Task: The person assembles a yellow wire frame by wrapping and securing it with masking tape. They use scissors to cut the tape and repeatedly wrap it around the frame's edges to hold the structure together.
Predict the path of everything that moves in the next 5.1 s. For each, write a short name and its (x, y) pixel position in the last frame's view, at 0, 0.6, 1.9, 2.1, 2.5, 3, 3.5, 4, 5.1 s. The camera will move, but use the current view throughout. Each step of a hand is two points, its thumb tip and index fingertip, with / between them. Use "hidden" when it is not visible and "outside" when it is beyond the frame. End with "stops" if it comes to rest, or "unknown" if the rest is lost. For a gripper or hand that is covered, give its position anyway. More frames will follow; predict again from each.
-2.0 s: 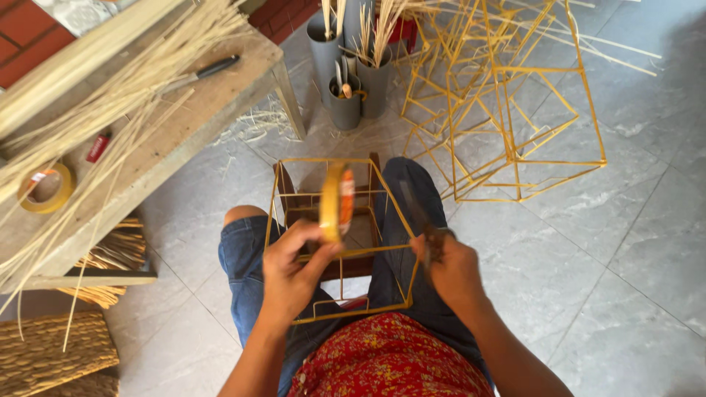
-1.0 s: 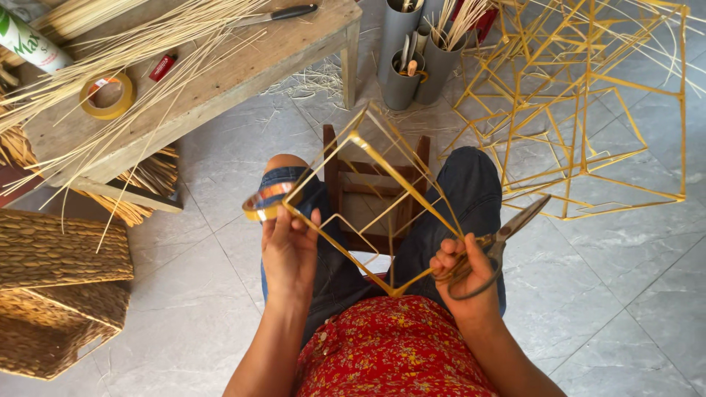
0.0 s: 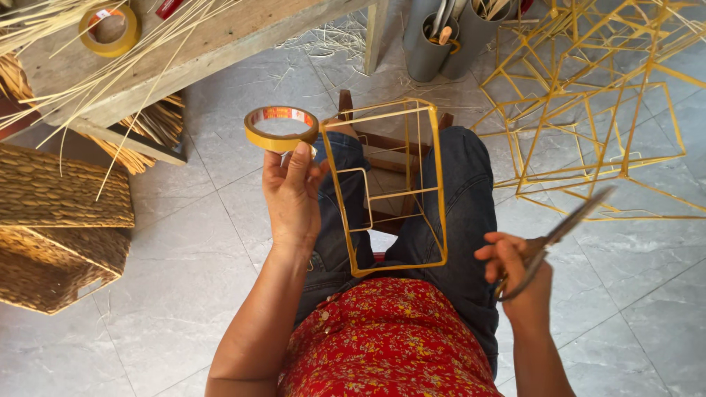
narrow yellow tape roll: (281, 128) (427, 234) (505, 201) (487, 195) (475, 205) (481, 199) (489, 196) (495, 192) (494, 192)
large metal scissors: (546, 243) (547, 215) (568, 202) (538, 198) (530, 194) (561, 197) (548, 226) (473, 263) (465, 248)
left hand: (304, 147)/(296, 133) (376, 243)/(384, 222) (379, 207)/(376, 206) (379, 207)/(377, 204) (426, 214)/(442, 183) (444, 192)/(446, 181) (468, 183)/(470, 189) (465, 185)/(475, 189) (466, 194)/(471, 189)
right hand: (502, 240)/(489, 238) (483, 233)/(448, 204) (512, 208)/(521, 174) (494, 202)/(501, 173) (483, 200)/(482, 183) (508, 200)/(513, 175) (515, 240)/(526, 224) (455, 279)/(455, 286) (443, 241)/(451, 262)

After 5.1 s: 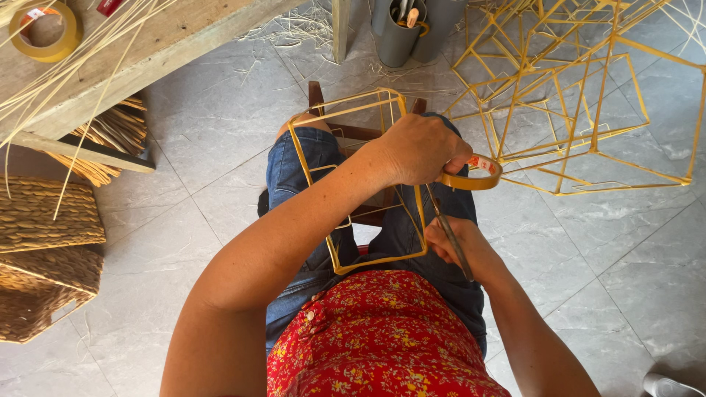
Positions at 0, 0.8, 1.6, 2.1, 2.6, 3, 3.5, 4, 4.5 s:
narrow yellow tape roll: (469, 171) (283, 72) (268, 126) (275, 118) (289, 134) (354, 228) (397, 205) (409, 193) (525, 185)
large metal scissors: (447, 229) (493, 205) (440, 175) (447, 221) (444, 228) (541, 224) (495, 192) (507, 162) (647, 157)
yellow box-shaped wire frame: (360, 180) (360, 180) (371, 182) (379, 159) (388, 149) (383, 145) stops
left hand: (442, 176)/(447, 170) (297, 132)/(287, 122) (283, 154)/(278, 147) (294, 144)/(289, 132) (315, 165)/(306, 146) (333, 288)/(336, 262) (314, 196)/(309, 169) (339, 182)/(342, 167) (339, 189)/(347, 176)
right hand: (424, 225)/(434, 244) (483, 223)/(504, 197) (416, 197)/(426, 166) (425, 220)/(436, 200) (427, 226)/(439, 211) (488, 250)/(506, 190) (433, 221)/(438, 169) (445, 190)/(449, 148) (565, 184)/(579, 124)

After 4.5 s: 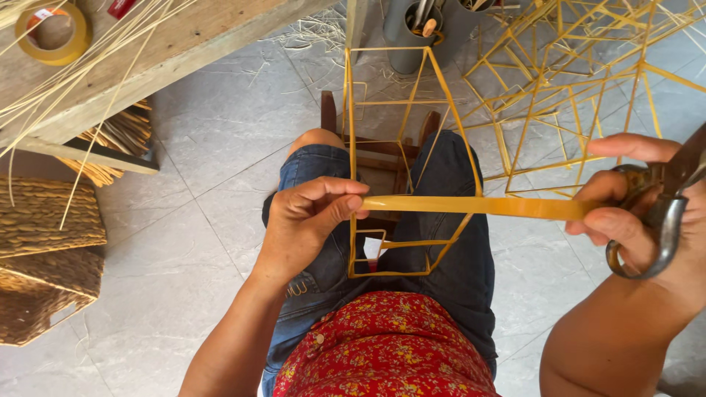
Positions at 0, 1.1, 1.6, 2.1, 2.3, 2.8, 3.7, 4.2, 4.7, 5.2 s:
narrow yellow tape roll: (546, 208) (498, 200) (504, 201) (491, 193) (491, 197) (530, 196) (494, 21) (298, 17) outside (356, 32)
large metal scissors: (673, 187) (577, 184) (594, 189) (584, 244) (503, 283) (479, 255) (549, 204) (498, 173) (510, 274) (574, 171)
yellow box-shaped wire frame: (408, 163) (411, 162) (409, 161) (409, 161) (409, 161) (409, 161) (409, 161) (402, 164) (411, 127) (431, 147)
left hand: (354, 202)/(362, 189) (420, 200)/(421, 194) (475, 198)/(458, 176) (472, 200)/(480, 184) (469, 195)/(477, 184) (489, 187)/(509, 189) (477, 52)/(479, 36) (318, 43)/(309, 40) outside (351, 91)/(354, 70)
right hand: (587, 210)/(603, 149) (528, 201)/(538, 162) (530, 213)/(563, 172) (536, 244)/(569, 211) (471, 296)/(491, 252) (452, 269)/(463, 239) (499, 210)/(518, 192) (459, 185)/(468, 165) (462, 255)/(474, 246) (538, 171)/(542, 151)

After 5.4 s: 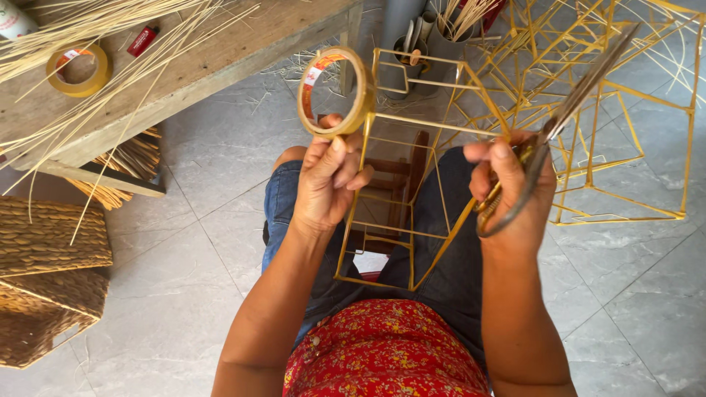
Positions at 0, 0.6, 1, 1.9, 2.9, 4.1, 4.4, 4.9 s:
narrow yellow tape roll: (335, 93) (317, 170) (304, 219) (402, 245) (491, 243) (485, 235) (484, 237) (481, 224)
large metal scissors: (546, 135) (471, 221) (519, 233) (465, 256) (543, 274) (522, 240) (528, 232) (550, 268)
yellow box-shaped wire frame: (419, 168) (406, 143) (405, 144) (405, 144) (414, 148) (415, 153) (437, 147) (437, 147)
left hand: (338, 141)/(341, 122) (318, 195)/(319, 184) (318, 268)/(319, 247) (346, 210)/(342, 193) (357, 219)/(355, 211) (450, 243)/(430, 240) (471, 238)/(471, 226) (457, 232)/(466, 223)
right hand: (502, 142)/(510, 137) (441, 219)/(448, 215) (481, 231)/(487, 216) (427, 268)/(429, 237) (499, 265)/(519, 237) (483, 242)/(502, 218) (491, 233)/(510, 210) (494, 265)/(533, 250)

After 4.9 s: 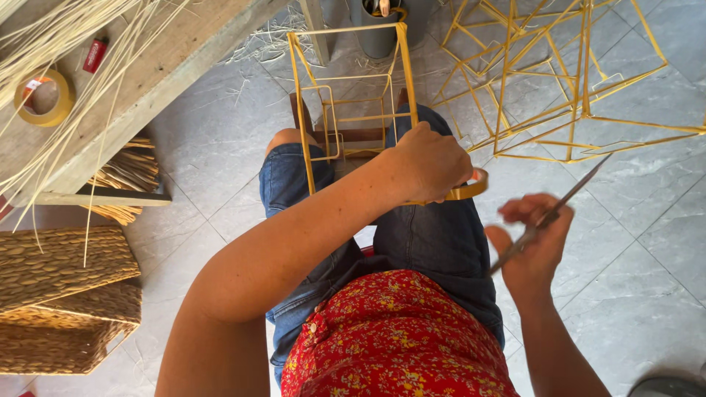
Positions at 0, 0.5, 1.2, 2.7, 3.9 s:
narrow yellow tape roll: (463, 185) (473, 187) (423, 30) (388, 252) (417, 202)
large metal scissors: (543, 222) (457, 270) (501, 210) (497, 225) (513, 172)
left hand: (438, 198)/(447, 186) (435, 199)/(446, 190) (419, 88)/(411, 75) (349, 295)/(354, 277) (336, 187)/(336, 174)
right hand: (482, 228)/(522, 205) (439, 281)/(434, 274) (462, 214)/(468, 207) (455, 263)/(461, 209) (471, 214)/(464, 155)

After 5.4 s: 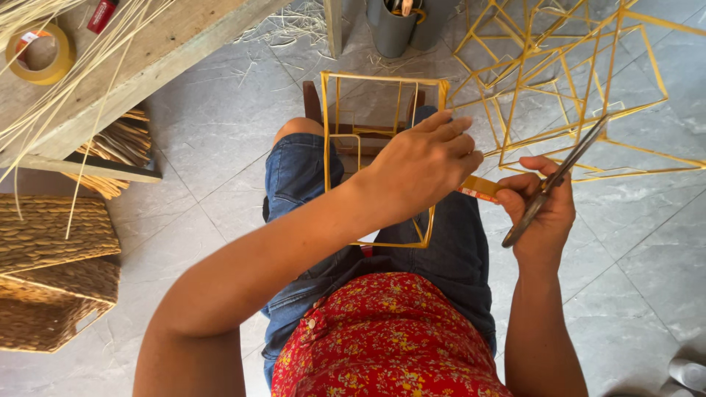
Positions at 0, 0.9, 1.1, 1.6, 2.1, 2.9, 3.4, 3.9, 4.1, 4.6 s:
narrow yellow tape roll: (481, 190) (477, 177) (481, 179) (536, 146) (264, 13) (271, 125) (279, 156) (309, 197) (397, 238) (363, 197)
large metal scissors: (552, 183) (452, 243) (451, 238) (455, 228) (445, 176) (470, 117) (450, 147) (503, 143) (464, 186) (430, 185)
yellow box-shaped wire frame: (382, 160) (382, 160) (382, 160) (382, 160) (373, 161) (365, 166) (346, 108) (341, 112) stops
left hand: (454, 170)/(461, 161) (448, 167)/(463, 175) (448, 169)/(463, 174) (492, 163)/(501, 151) (289, 53)/(278, 52) (293, 158)/(289, 144) (301, 187)/(299, 177) (316, 255)/(315, 234) (352, 277)/(366, 250) (303, 189)/(295, 161)
right hand: (498, 190)/(528, 162) (432, 258)/(433, 249) (430, 242)/(430, 237) (434, 233)/(434, 234) (421, 174)/(434, 171) (446, 129)/(442, 112) (413, 168)/(422, 147) (446, 155)/(467, 136) (437, 228)/(427, 187) (393, 207)/(396, 179)

